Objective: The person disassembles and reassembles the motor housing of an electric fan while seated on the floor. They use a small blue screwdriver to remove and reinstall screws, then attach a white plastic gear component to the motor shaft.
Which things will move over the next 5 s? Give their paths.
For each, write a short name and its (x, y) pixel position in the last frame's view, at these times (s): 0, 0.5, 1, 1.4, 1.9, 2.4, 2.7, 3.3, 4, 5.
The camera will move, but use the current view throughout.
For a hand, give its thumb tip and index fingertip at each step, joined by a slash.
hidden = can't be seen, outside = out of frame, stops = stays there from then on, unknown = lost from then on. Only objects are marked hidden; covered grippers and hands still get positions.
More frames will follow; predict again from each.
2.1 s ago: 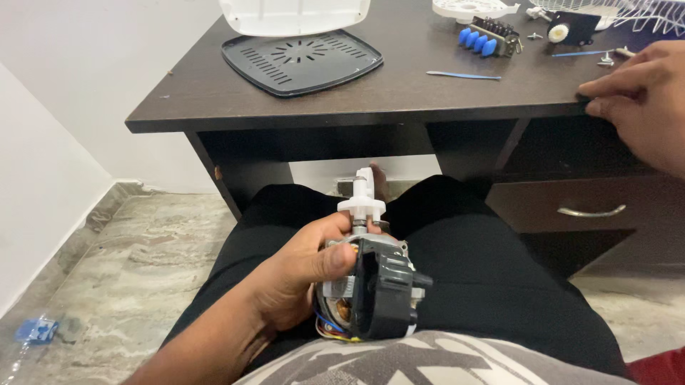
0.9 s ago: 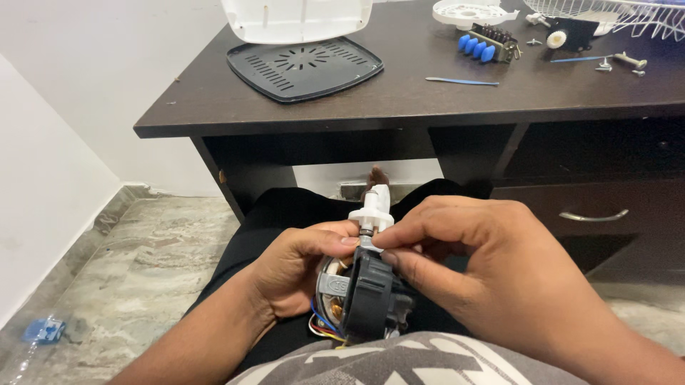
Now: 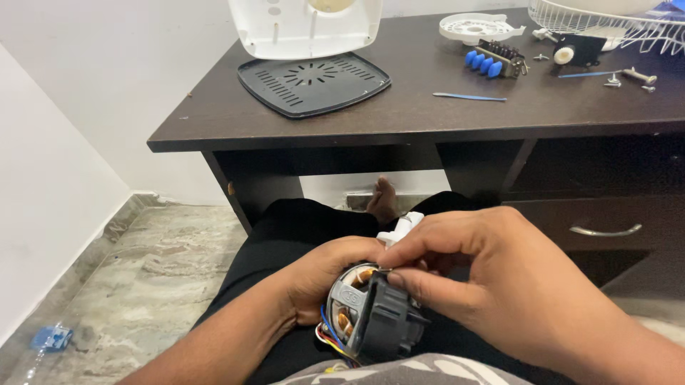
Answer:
fan motor assembly with black gearbox and white bracket: (372, 297) (377, 297) (382, 300) (383, 301) (384, 301) (385, 304) (387, 305) (420, 310) (427, 319) (418, 317)
small silver screw: (383, 269) (393, 272) (400, 270) hidden hidden hidden hidden hidden (469, 306) hidden
left hand: (387, 254)/(406, 270) (397, 251)/(422, 271) (399, 247)/(412, 271) (400, 245)/(413, 270) (401, 232)/(417, 269) (403, 228)/(417, 271) (399, 230)/(417, 264) (453, 240)/(443, 277) (456, 226)/(423, 289) (439, 218)/(397, 293)
right hand: (403, 283)/(390, 271) (412, 287)/(396, 276) (415, 281)/(405, 274) (410, 284)/(399, 278) (416, 289)/(401, 284) (416, 295)/(403, 291) (405, 291)/(411, 283) (473, 313)/(457, 301) (486, 317)/(472, 303) (476, 288)/(482, 304)

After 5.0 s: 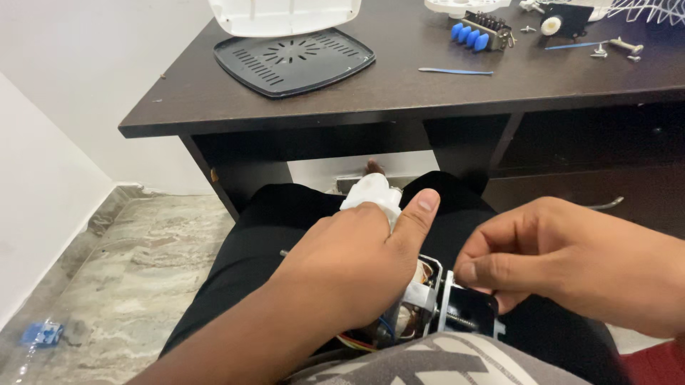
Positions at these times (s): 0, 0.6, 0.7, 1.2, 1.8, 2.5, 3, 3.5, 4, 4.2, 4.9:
fan motor assembly with black gearbox and white bracket: (407, 297) (413, 298) (417, 296) (403, 293) (394, 280) (372, 260) (381, 251) (368, 234) (384, 260) (389, 270) (392, 274)
thin blue screwdriver blade: (456, 71) (456, 71) (456, 71) (456, 71) (456, 71) (456, 71) (456, 71) (456, 71) (469, 69) (479, 86) (462, 245)
left hand: (427, 195)/(385, 274) (426, 201)/(387, 269) (432, 202)/(390, 264) (454, 271)/(393, 247) (426, 326)/(367, 247) (395, 240)/(386, 248) (373, 217)/(396, 228) (356, 200)/(386, 216) (377, 229)/(401, 231) (386, 248)/(409, 242) (387, 271)/(405, 233)
right hand: (466, 266)/(472, 281) (462, 266)/(465, 297) (458, 269)/(466, 293) (476, 267)/(475, 294) (466, 310)/(446, 293) (442, 231)/(446, 232) (494, 173)/(501, 181) (496, 137)/(495, 124) (477, 106)/(481, 86) (491, 112)/(489, 96) (511, 256)/(505, 254)

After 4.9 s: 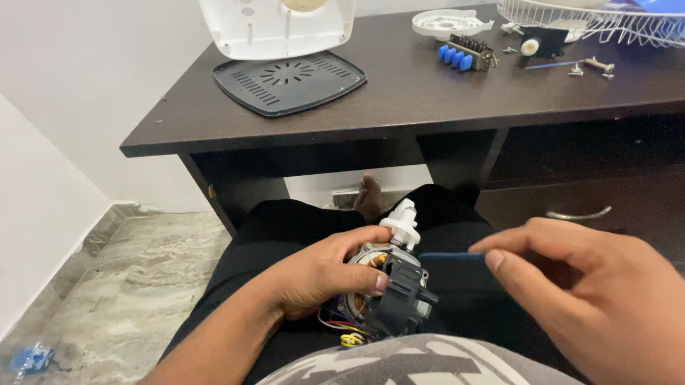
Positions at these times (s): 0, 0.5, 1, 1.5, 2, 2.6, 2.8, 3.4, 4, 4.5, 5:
fan motor assembly with black gearbox and white bracket: (387, 284) (392, 281) (394, 279) (398, 275) (399, 277) stops
thin blue screwdriver blade: (454, 256) (449, 277) (447, 279) (471, 288) (467, 289) (470, 297) (468, 295) (470, 287) (476, 286) (470, 288) (470, 288)
left hand: (383, 282)/(399, 245) (399, 293)/(400, 255) (400, 293)/(393, 251) (419, 305)/(385, 250) (420, 305)/(386, 250) (429, 309)/(378, 219) (426, 309)/(377, 221) (422, 307)/(371, 221) (422, 301)/(382, 235) (422, 305)/(380, 243) (421, 305)/(370, 223)
right hand: (501, 265)/(496, 264) (477, 301)/(474, 278) (479, 306)/(475, 284) (493, 283)/(495, 291) (496, 323)/(482, 290) (492, 307)/(489, 301) (495, 314)/(489, 305) (495, 310)/(459, 277) (509, 316)/(488, 276) (503, 317)/(491, 292) (498, 310)/(483, 293)

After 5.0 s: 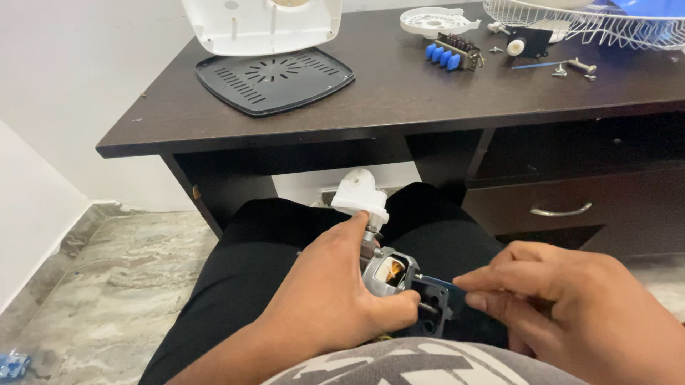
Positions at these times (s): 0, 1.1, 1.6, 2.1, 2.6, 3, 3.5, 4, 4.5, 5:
thin blue screwdriver blade: (455, 287) (443, 289) (451, 290) (466, 302) (477, 309) (471, 294) (469, 295) (461, 288) (450, 283) (446, 284)
small silver screw: (418, 277) (424, 284) (423, 281) (430, 287) (430, 288) (429, 286) (428, 287) (426, 284) (422, 281) (419, 282)
left hand: (406, 305)/(355, 222) (411, 311)/(362, 226) (413, 307)/(362, 220) (419, 317)/(371, 216) (417, 315)/(368, 219) (415, 314)/(368, 222) (417, 315)/(370, 228) (420, 312)/(369, 223) (416, 308)/(359, 219) (410, 311)/(353, 221)
right hand: (482, 307)/(468, 290) (486, 322)/(450, 280) (477, 309)/(475, 284) (476, 293)/(473, 326) (499, 356)/(466, 314) (482, 315)/(443, 277) (491, 294)/(481, 294) (471, 300)/(482, 302) (466, 289)/(472, 288) (465, 288)/(466, 298)

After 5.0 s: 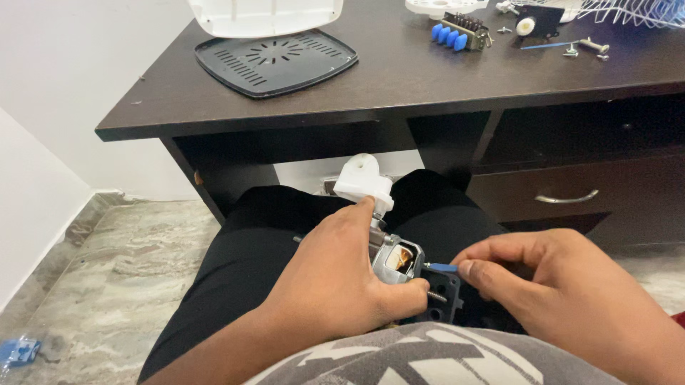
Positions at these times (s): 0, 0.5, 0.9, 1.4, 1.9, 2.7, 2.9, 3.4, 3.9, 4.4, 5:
thin blue screwdriver blade: (453, 268) (461, 265) (462, 267) (452, 264) (454, 265) (447, 266) (465, 268) (449, 264) (456, 262) (465, 266) (467, 267)
left hand: (417, 294)/(358, 205) (417, 292)/(358, 208) (419, 290)/(365, 201) (417, 287)/(360, 203) (406, 241)/(371, 206) (406, 241)/(372, 205) (404, 243)/(373, 211) (402, 241)/(369, 210) stops
right hand: (472, 272)/(472, 283) (472, 273)/(479, 271) (471, 269)/(471, 264) (471, 275)/(474, 283) (462, 277)/(460, 274) (463, 268)/(457, 273) (471, 280)/(466, 256) (465, 267)/(463, 273) (472, 278)/(471, 271) (496, 265)/(478, 255) (470, 286)/(477, 269)

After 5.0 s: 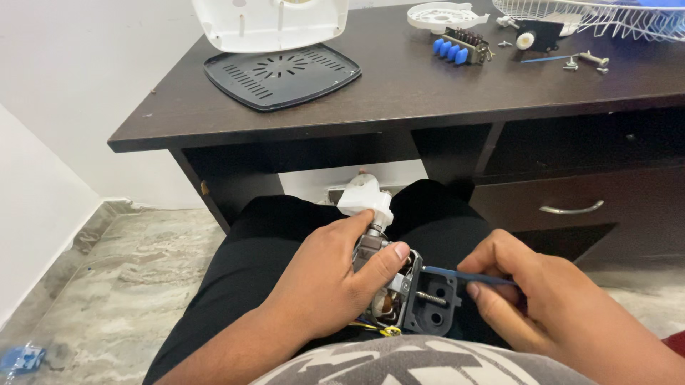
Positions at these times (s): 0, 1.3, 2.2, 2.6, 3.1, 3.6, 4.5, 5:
fan motor assembly with black gearbox and white bracket: (391, 278) (391, 277) (395, 271) (399, 270) (398, 271) (392, 268) (391, 266) (390, 259)
thin blue screwdriver blade: (469, 277) (468, 271) (460, 285) (468, 285) (473, 281) (456, 279) (456, 282) (452, 271)
left hand: (401, 248)/(372, 220) (400, 247)/(375, 226) (418, 276)/(377, 222) (430, 283)/(390, 212) (417, 306)/(382, 217) (410, 296)/(384, 216) (414, 292)/(387, 215) (414, 286)/(386, 207)
right hand: (471, 296)/(478, 279) (474, 297)/(472, 279) (474, 284)/(487, 312) (492, 278)/(495, 306) (489, 279)/(473, 275) (476, 302)/(468, 277) (478, 311)/(470, 279) (466, 283)/(473, 296)

